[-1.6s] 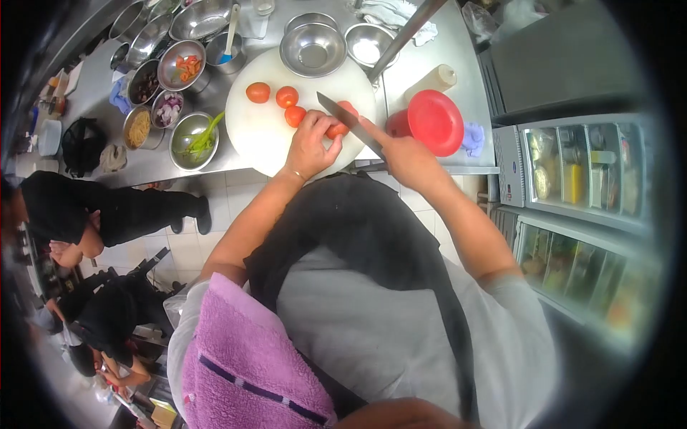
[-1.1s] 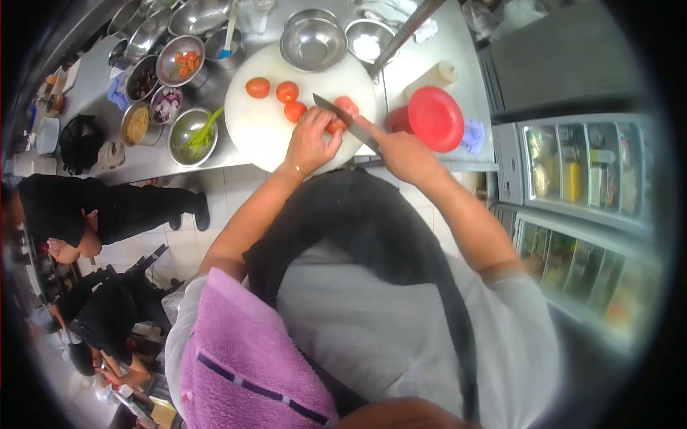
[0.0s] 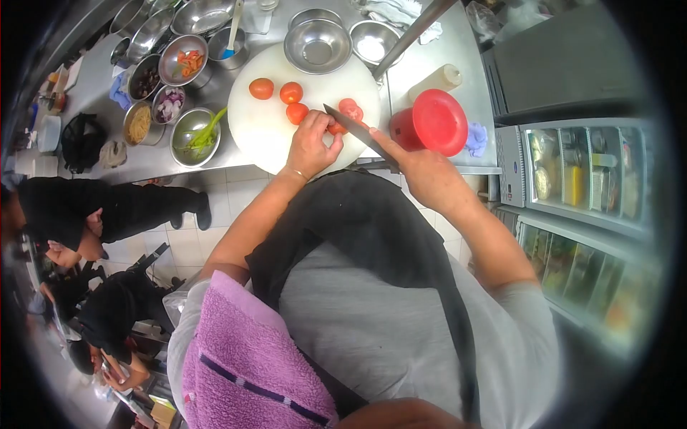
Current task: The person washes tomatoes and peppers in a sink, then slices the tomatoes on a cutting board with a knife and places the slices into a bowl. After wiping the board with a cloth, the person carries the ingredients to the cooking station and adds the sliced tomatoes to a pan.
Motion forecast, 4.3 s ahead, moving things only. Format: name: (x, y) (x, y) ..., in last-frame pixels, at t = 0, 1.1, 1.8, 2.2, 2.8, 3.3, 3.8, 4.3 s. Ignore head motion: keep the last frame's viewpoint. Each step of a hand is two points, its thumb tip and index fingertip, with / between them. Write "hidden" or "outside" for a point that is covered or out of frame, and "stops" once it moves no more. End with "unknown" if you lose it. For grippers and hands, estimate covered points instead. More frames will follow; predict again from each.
steel cleaver: (360, 132) (349, 128) (354, 108) (357, 105) (347, 122) (339, 132) (330, 130) (337, 134)
sliced red tomato: (337, 127) (336, 130) (343, 113) stops
red tomato: (296, 113) (296, 113) (296, 113) (301, 117) (313, 133) stops
left hand: (337, 133)/(333, 124) (336, 135)/(331, 126) (322, 127)/(314, 112) (307, 124)/(298, 105) (315, 140)/(310, 123) stops
right hand: (413, 171)/(376, 130) (400, 164)/(368, 128) (394, 135)/(369, 101) (395, 138)/(373, 101) (389, 159)/(368, 120) (399, 172)/(362, 135) (381, 160)/(345, 126) (403, 166)/(358, 135)

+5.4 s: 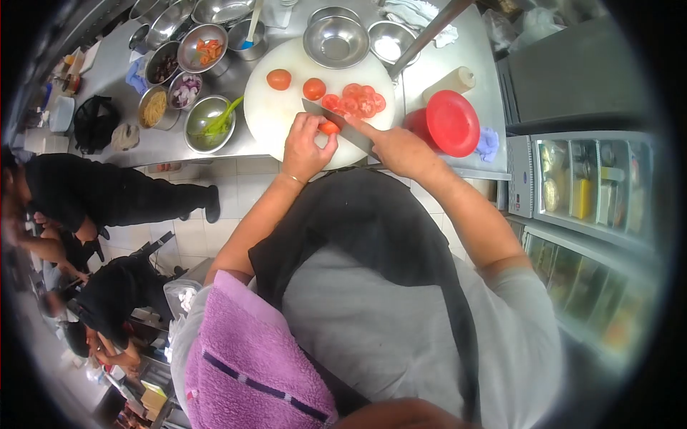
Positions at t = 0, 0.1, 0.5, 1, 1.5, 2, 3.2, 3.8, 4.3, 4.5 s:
steel cleaver: (341, 123) (342, 118) (349, 128) (346, 127) (346, 129) (342, 131) (413, 143) (383, 136) (376, 60) (380, 59)
sliced red tomato: (362, 102) (362, 102) (362, 102) (362, 102) (362, 102) (362, 102) (366, 102) (370, 103) (344, 42) (335, 41)
red tomato: (330, 127) (328, 126) (327, 127) (326, 127) (324, 127) (325, 128) (349, 110) (339, 128) stops
right hand: (386, 151)/(352, 117) (391, 153)/(357, 117) (404, 163)/(364, 126) (397, 157)/(363, 124) (399, 159)/(363, 127) (384, 154)/(353, 123) (430, 174)/(425, 172) (399, 151)/(394, 150) (395, 83)/(390, 79) (405, 95)/(403, 87)

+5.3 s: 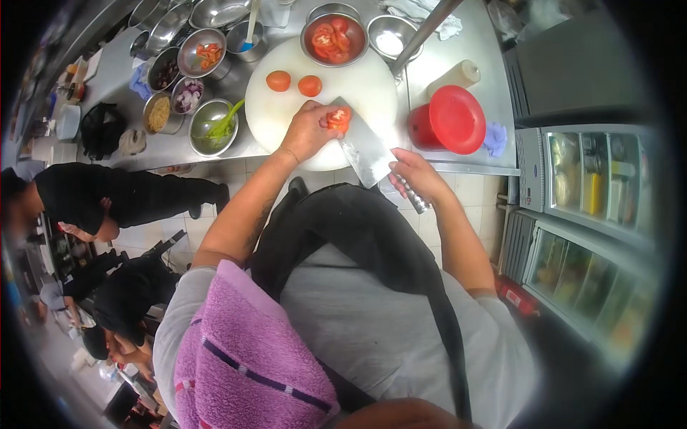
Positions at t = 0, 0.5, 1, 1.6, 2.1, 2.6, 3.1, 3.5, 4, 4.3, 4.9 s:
steel cleaver: (363, 147) (379, 85) (379, 108) (351, 120) (336, 113) (350, 122) (348, 112) (340, 121) (341, 116) (341, 124) (351, 106)
red tomato: (338, 119) (331, 41) hidden hidden hidden hidden hidden hidden hidden hidden hidden
red tomato: (309, 86) (309, 86) (320, 97) (330, 119) (328, 120) (327, 120) (326, 122) (326, 123) (325, 121) (324, 123) (319, 128)
left hand: (339, 138)/(340, 112) (320, 37)/(308, 21) (323, 109)/(319, 83) (333, 127)/(328, 113) (332, 126)/(328, 113) (330, 125)/(326, 114) (329, 129)/(324, 117) (328, 126)/(323, 116) (327, 128)/(321, 118) (327, 127)/(321, 116) (323, 132)/(312, 119)
right hand: (393, 166)/(384, 161) (406, 117)/(406, 109) (410, 147)/(413, 140) (415, 171)/(377, 129) (390, 152)/(357, 116) (414, 164)/(372, 125) (401, 153)/(364, 112) (398, 158)/(358, 122) (400, 154)/(361, 113) (399, 160)/(359, 122) (392, 127)/(360, 95)

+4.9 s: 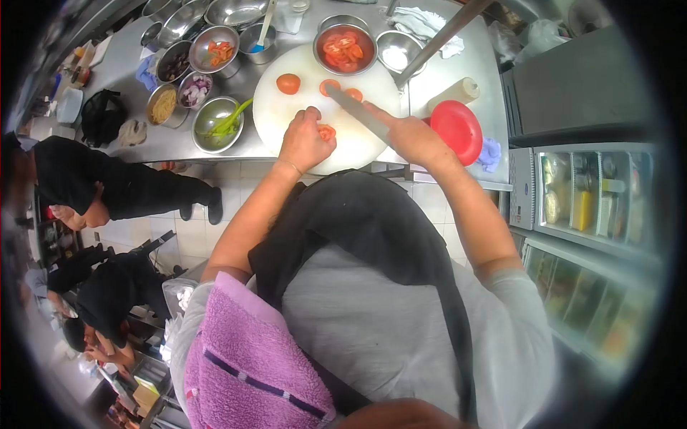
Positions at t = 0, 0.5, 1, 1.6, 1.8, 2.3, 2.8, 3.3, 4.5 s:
steel cleaver: (359, 113) (354, 104) (361, 128) (369, 129) (367, 134) (366, 127) (356, 119) (368, 108) (355, 125)
red tomato: (325, 132) (341, 125) (342, 120) (342, 116) (345, 116) (352, 110) (348, 109) (356, 94) (356, 94)
oval orange-red tomato: (288, 84) (288, 84) (288, 84) (288, 84) (288, 84) (288, 84) (288, 84) (288, 84) (329, 128)
left hand: (329, 136)/(319, 123) (338, 137)/(331, 122) (340, 135)/(332, 120) (341, 130)/(335, 118) (344, 129)/(337, 115) (344, 126)/(337, 113) (344, 126)/(337, 115) (335, 118)/(330, 96) (333, 133)/(329, 118)
right hand: (396, 135)/(368, 103) (392, 147)/(374, 110) (406, 168)/(379, 130) (407, 162)/(385, 127) (400, 163)/(381, 128) (413, 167)/(386, 127) (408, 158)/(375, 121) (400, 139)/(383, 103) (415, 167)/(378, 128)

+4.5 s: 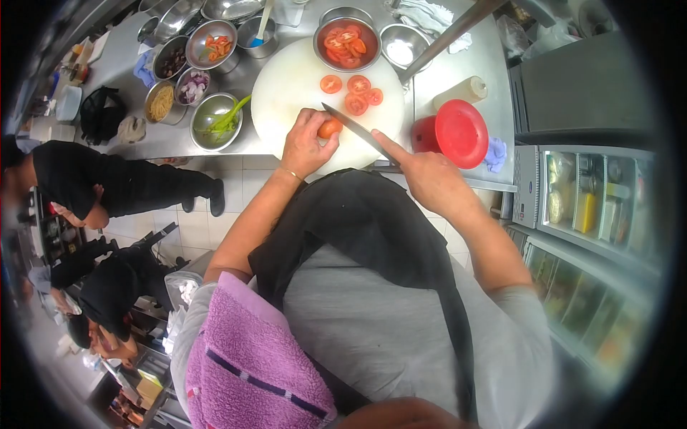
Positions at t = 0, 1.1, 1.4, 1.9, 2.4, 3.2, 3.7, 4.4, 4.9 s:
steel cleaver: (355, 128) (345, 127) (356, 116) (344, 131) (349, 126) (357, 108) (353, 109) (348, 129) (351, 130)
left hand: (334, 134)/(329, 118) (332, 132)/(326, 119) (331, 133)/(325, 121) (330, 132)/(324, 120) (330, 134)/(323, 122) (319, 135)/(314, 120) (333, 135)/(326, 121) stops
right hand: (417, 173)/(380, 132) (398, 164)/(363, 128) (401, 155)/(371, 115) (394, 159)/(359, 125) (404, 163)/(369, 123) (397, 138)/(370, 100) (393, 148)/(372, 108) (397, 162)/(363, 126) (407, 165)/(370, 125)

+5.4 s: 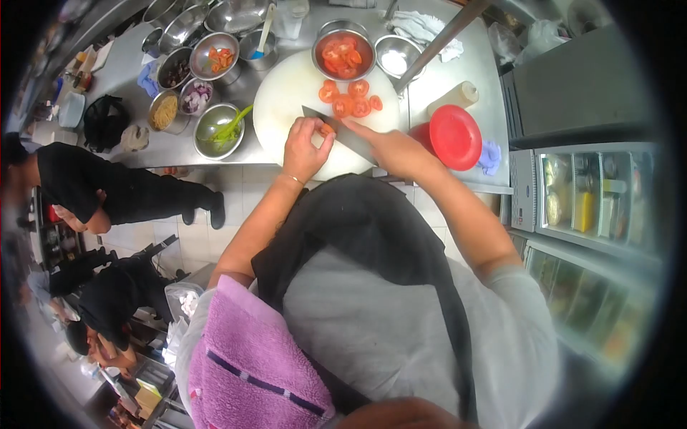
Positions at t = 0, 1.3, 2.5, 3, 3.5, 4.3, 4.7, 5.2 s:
steel cleaver: (343, 133) (393, 140) (407, 113) (383, 131) (387, 120) (400, 147) (398, 147) (396, 140)
red tomato: (359, 105) (363, 111) (346, 54) stops
oval orange-red tomato: (325, 130) hidden (346, 140) (346, 140) (346, 140) (353, 133) (348, 57) hidden
left hand: (327, 133)/(319, 123) (366, 138)/(364, 117) (310, 83)/(309, 79) (343, 119)/(347, 96) (365, 93)/(360, 64) (354, 140)/(348, 127) (361, 63)/(342, 35) (148, 122)/(134, 120)
right hand: (381, 156)/(352, 124) (411, 167)/(409, 165) (428, 141)/(424, 134) (406, 155)/(400, 156) (406, 139)/(400, 141) (419, 173)/(414, 174) stops

